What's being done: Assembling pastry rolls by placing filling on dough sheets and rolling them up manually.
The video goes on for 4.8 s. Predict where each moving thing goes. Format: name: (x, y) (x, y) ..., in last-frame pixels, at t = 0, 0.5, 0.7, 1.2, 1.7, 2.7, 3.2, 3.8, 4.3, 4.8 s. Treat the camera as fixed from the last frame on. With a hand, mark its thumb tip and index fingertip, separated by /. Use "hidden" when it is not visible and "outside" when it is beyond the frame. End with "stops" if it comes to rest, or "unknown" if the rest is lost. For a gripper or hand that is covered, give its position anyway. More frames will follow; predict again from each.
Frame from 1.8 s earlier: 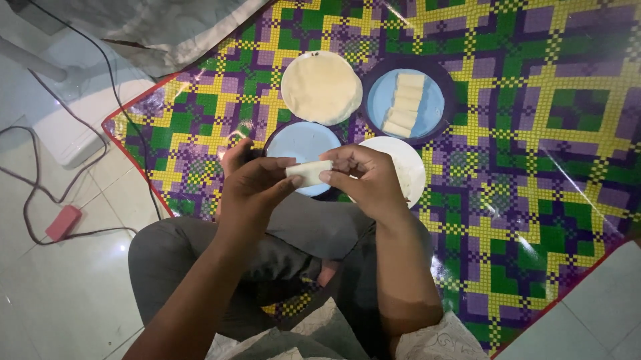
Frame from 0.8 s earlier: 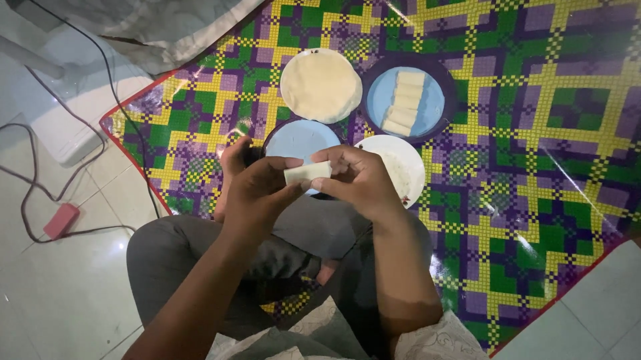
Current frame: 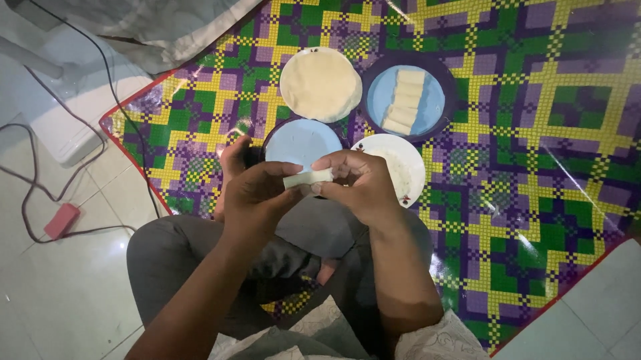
left hand: (308, 190)/(303, 168) (306, 190)/(302, 171) (309, 190)/(306, 172) (307, 181)/(299, 154) (308, 181)/(300, 160) (301, 176)/(293, 162) (310, 180)/(295, 154) (301, 179)/(290, 157) (311, 183)/(293, 153) (308, 187)/(294, 153)
right hand: (318, 185)/(319, 167) (318, 185)/(321, 169) (319, 186)/(320, 169) (325, 171)/(320, 152) (319, 171)/(317, 162) (312, 181)/(315, 153) (309, 177)/(318, 142) (307, 186)/(315, 139) (313, 179)/(326, 135) (310, 181)/(324, 134)

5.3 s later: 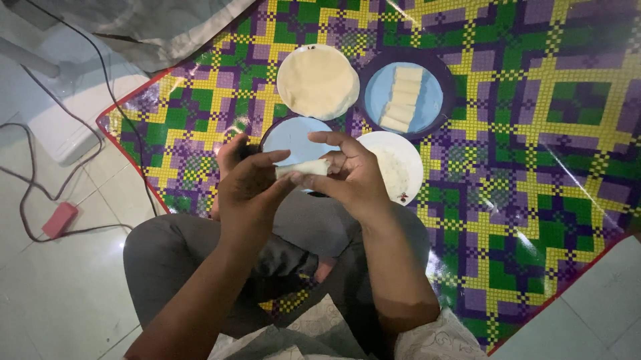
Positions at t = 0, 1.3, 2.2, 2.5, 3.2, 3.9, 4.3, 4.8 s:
left hand: (298, 177)/(286, 150) (298, 175)/(291, 153) (301, 181)/(292, 152) (294, 178)/(285, 157) (306, 183)/(293, 151) (305, 185)/(289, 151) (305, 187)/(292, 152) (297, 183)/(266, 157)
right hand: (302, 184)/(311, 136) (316, 166)/(322, 139) (307, 174)/(313, 144) (305, 179)/(312, 135) (314, 172)/(324, 144) (316, 179)/(327, 141) (324, 180)/(338, 147) (316, 184)/(337, 132)

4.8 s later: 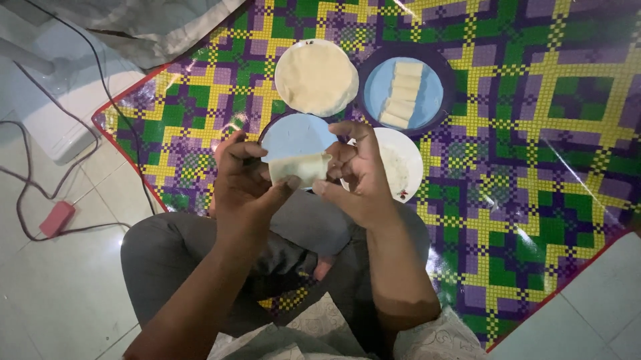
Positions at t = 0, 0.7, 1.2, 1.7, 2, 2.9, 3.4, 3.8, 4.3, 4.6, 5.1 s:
pale pastry roll: (298, 170) (312, 171) (312, 174) (313, 174) (311, 176) (306, 173) (305, 174) (333, 164) (490, 107) (433, 109) (408, 108)
left hand: (296, 180)/(265, 154) (310, 188)/(290, 156) (306, 187)/(278, 165) (304, 187)/(283, 161) (298, 184)/(279, 158) (300, 181)/(277, 160) (300, 180)/(284, 159) (309, 168)/(295, 147) (411, 124)/(400, 112) (400, 120)/(389, 113) (386, 126)/(387, 117)
right hand: (315, 182)/(336, 128) (320, 182)/(341, 135) (315, 186)/(339, 126) (317, 182)/(341, 126) (316, 185)/(337, 130) (314, 178)/(335, 121) (311, 184)/(317, 137) (327, 165)/(325, 146) (437, 131)/(443, 118) (416, 124)/(421, 118) (415, 107)/(410, 121)

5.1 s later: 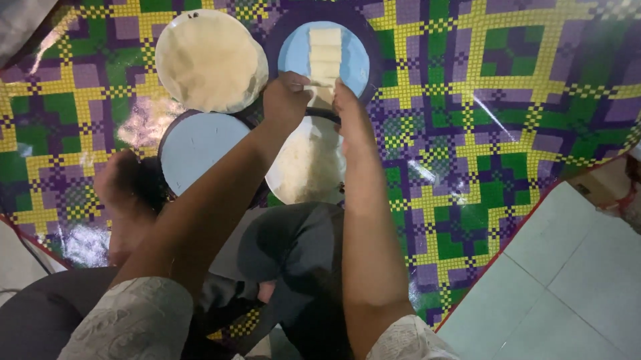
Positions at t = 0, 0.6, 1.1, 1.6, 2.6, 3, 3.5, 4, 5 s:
pale pastry roll: (320, 97) (327, 98) (292, 52) stops
left hand: (308, 93)/(308, 83) (309, 94)/(312, 87) (302, 94)/(305, 86) (289, 105)/(280, 92) (297, 89)/(282, 82) (290, 82)/(277, 81) (290, 86)/(280, 83) (295, 89)/(278, 87) (291, 84)/(270, 74)
right hand: (336, 72)/(334, 86) (333, 85)/(337, 97) (363, 82)/(368, 91) (375, 76)/(382, 86) (356, 87)/(374, 103) (364, 85)/(379, 104) (381, 78)/(403, 98) (379, 82)/(392, 97) (374, 87)/(378, 102)

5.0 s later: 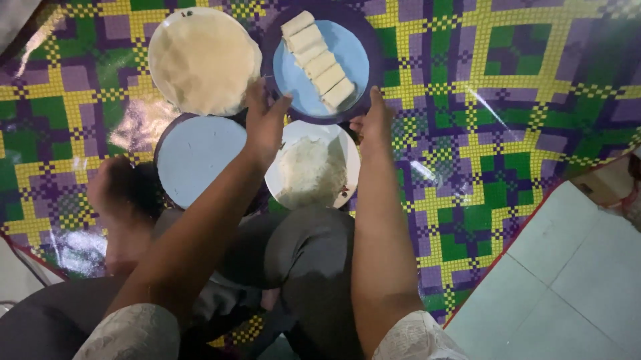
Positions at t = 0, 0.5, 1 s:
left hand: (288, 87)/(267, 75) (290, 94)/(270, 84) (290, 104)/(275, 90)
right hand: (375, 87)/(380, 101) (361, 95)/(374, 104) (370, 89)/(393, 99)

